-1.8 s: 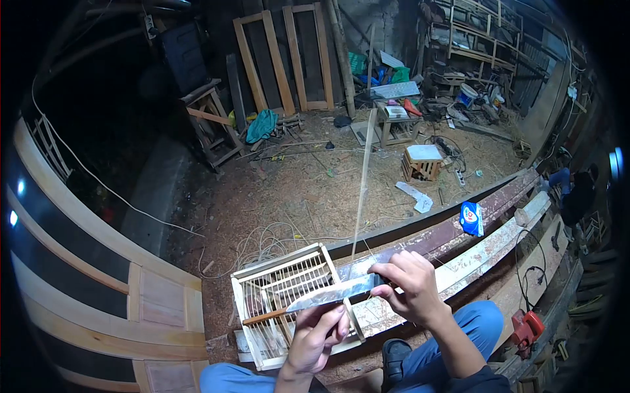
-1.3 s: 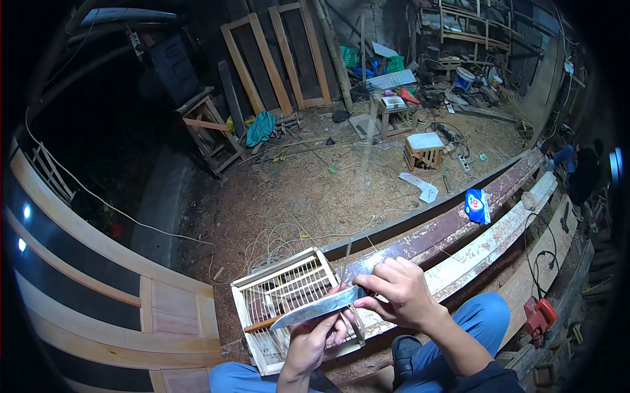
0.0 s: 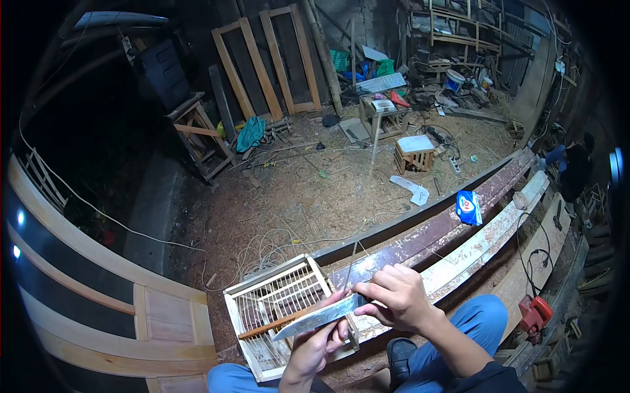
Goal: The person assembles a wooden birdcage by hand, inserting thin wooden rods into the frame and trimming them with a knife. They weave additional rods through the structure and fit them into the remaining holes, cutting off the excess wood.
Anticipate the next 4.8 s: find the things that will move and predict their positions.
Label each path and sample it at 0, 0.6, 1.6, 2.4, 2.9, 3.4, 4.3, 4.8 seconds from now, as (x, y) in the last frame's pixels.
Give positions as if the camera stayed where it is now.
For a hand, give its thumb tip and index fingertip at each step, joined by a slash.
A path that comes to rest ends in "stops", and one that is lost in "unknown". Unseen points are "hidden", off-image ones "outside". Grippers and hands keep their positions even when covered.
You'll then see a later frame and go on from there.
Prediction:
knife with steel blade and dark handle: (335, 310) (326, 312) (343, 287) (349, 261) (331, 293) (337, 290) (330, 299) (334, 296)
thin wooden rod: (360, 224) (352, 225) (348, 231) (348, 245) (341, 245) (343, 245) (337, 250) (343, 249)
left hand: (336, 312)/(340, 287) (334, 311)/(341, 287) (335, 310)/(347, 305) (332, 305)/(341, 284) (332, 301)/(341, 282) (335, 302)/(346, 292) (332, 304)/(340, 295) (334, 306)/(343, 300)
right hand: (352, 311)/(357, 286) (345, 314)/(349, 291) (361, 293)/(370, 271) (368, 266)/(376, 248) (350, 293)/(353, 272) (354, 291)/(358, 268) (348, 301)/(351, 277) (352, 297)/(354, 272)

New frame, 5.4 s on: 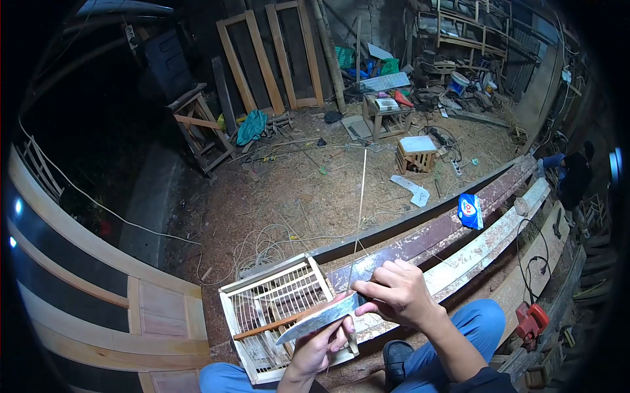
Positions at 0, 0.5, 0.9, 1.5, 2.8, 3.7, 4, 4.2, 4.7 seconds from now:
knife with steel blade and dark handle: (335, 311) (340, 304) (383, 244) (332, 306) (332, 306) (338, 293) (368, 246) (335, 292) (372, 245)
thin wooden rod: (354, 252) (352, 251) (363, 257) (345, 256) (357, 264) (346, 267) (347, 272) (342, 272) (356, 272)
left hand: (339, 314)/(346, 290) (337, 310)/(348, 309) (341, 314)/(350, 294) (336, 310)/(337, 284) (335, 313)/(342, 287) (335, 305)/(340, 283) (335, 305)/(345, 285) stops
right hand: (354, 311)/(358, 284) (358, 304)/(362, 275) (391, 255)/(400, 233) (349, 309)/(353, 282) (351, 306)/(356, 283) (355, 293)/(360, 272) (382, 254)/(391, 236) (353, 294)/(356, 273) (387, 254)/(397, 236)

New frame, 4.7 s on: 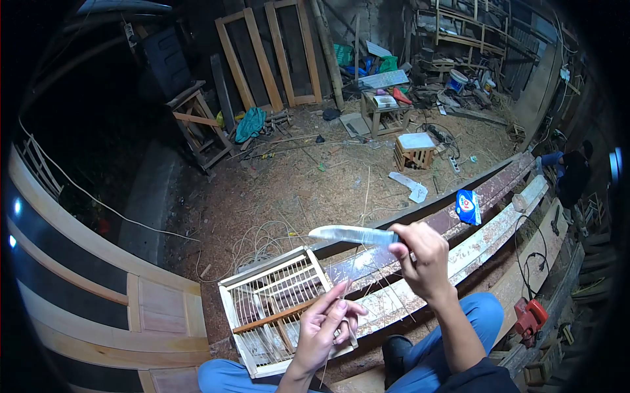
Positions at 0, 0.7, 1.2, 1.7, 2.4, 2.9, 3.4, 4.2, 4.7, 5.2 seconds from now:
knife with steel blade and dark handle: (370, 236) (349, 267) (332, 304) (356, 267) (348, 274) (329, 305) (358, 261) (333, 300) (359, 254) (332, 295)
thin wooden rod: (354, 263) (344, 265) (348, 270) (348, 273) (342, 271) (345, 273) (348, 273) (347, 270) (350, 273) (344, 268)
left hand: (341, 302)/(347, 277) (337, 302)/(346, 279) (340, 308)/(348, 292) (338, 310)/(346, 289) (335, 304)/(342, 292) (333, 305)/(339, 293) (338, 309)/(346, 286) (345, 310)/(354, 300) (339, 303)/(351, 284) (332, 302)/(344, 286)
right hand: (385, 245)/(394, 227) (367, 272)/(375, 251) (351, 305)/(355, 282) (371, 272)/(379, 251) (365, 278)/(376, 260) (348, 304)/(364, 287) (371, 267)/(385, 255) (355, 294)/(369, 280) (377, 259)/(389, 249) (350, 296)/(366, 283)

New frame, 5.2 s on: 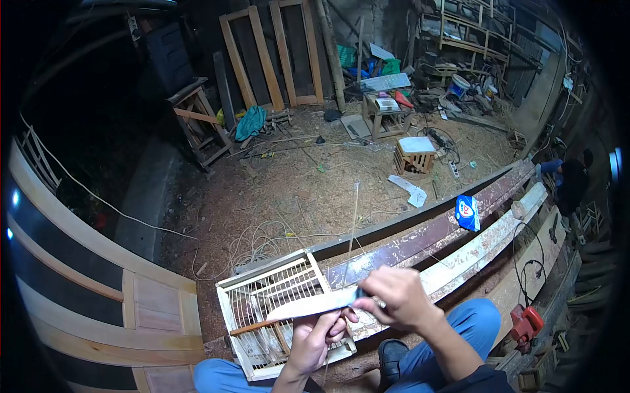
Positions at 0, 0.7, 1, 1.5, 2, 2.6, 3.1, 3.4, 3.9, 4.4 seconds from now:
knife with steel blade and dark handle: (333, 300) (334, 307) (343, 298) (367, 263) (336, 306) (335, 309) (344, 299) (382, 250) (334, 312) (344, 299)
thin wooden rod: (345, 273) (354, 272) (355, 273) (344, 280) (345, 276) (350, 278) (351, 277) (357, 280) (345, 281) (348, 279)
right hand: (352, 301)/(367, 288) (353, 306)/(367, 292) (361, 299)/(375, 281) (376, 268)/(393, 256) (352, 307)/(367, 288) (352, 311)/(366, 289) (358, 305)/(377, 279) (390, 257)/(407, 247) (350, 311)/(365, 290) (361, 302)/(378, 280)

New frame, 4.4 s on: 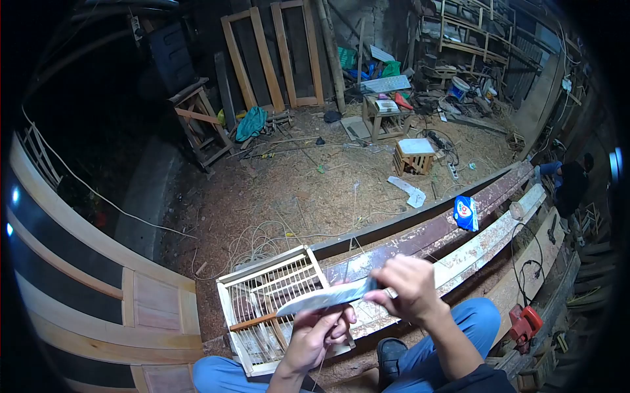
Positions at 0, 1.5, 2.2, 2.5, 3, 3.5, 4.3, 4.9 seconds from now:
knife with steel blade and dark handle: (343, 293) (359, 265) (335, 299) (335, 308) (335, 311) (342, 307) (362, 279) (375, 251)
right hand: (360, 295)/(376, 274) (372, 274)/(389, 257) (350, 303)/(367, 281) (350, 309)/(364, 281) (350, 314)/(362, 287) (356, 308)/(373, 281) (372, 281)/(392, 260) (386, 259)/(404, 243)

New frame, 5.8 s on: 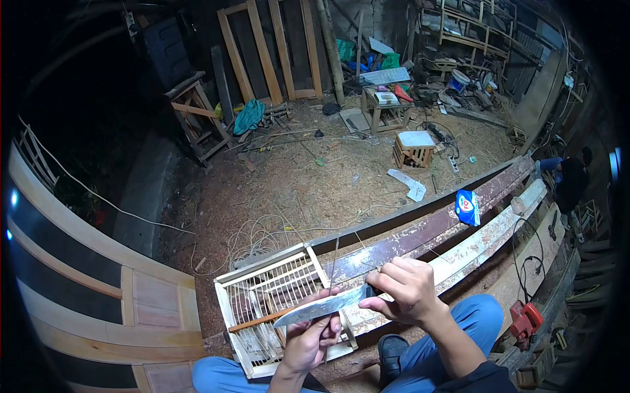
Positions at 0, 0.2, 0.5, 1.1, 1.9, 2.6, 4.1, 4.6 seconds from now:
thin wooden rod: (330, 293) (332, 294) (337, 294) (344, 287) (336, 291) (345, 291) (348, 297) (347, 297)
left hand: (329, 312)/(331, 288) (328, 311)/(330, 287) (329, 315)/(331, 292) (337, 320)/(347, 290) (334, 315)/(337, 291) (339, 317)/(349, 294) (340, 318)/(350, 292) (335, 320)/(346, 306)
right hand: (355, 305)/(370, 279) (352, 308)/(370, 285) (354, 309)/(371, 285) (366, 294)/(385, 271) (355, 306)/(372, 280) (360, 303)/(377, 283) (357, 311)/(372, 285) (357, 311)/(374, 284)

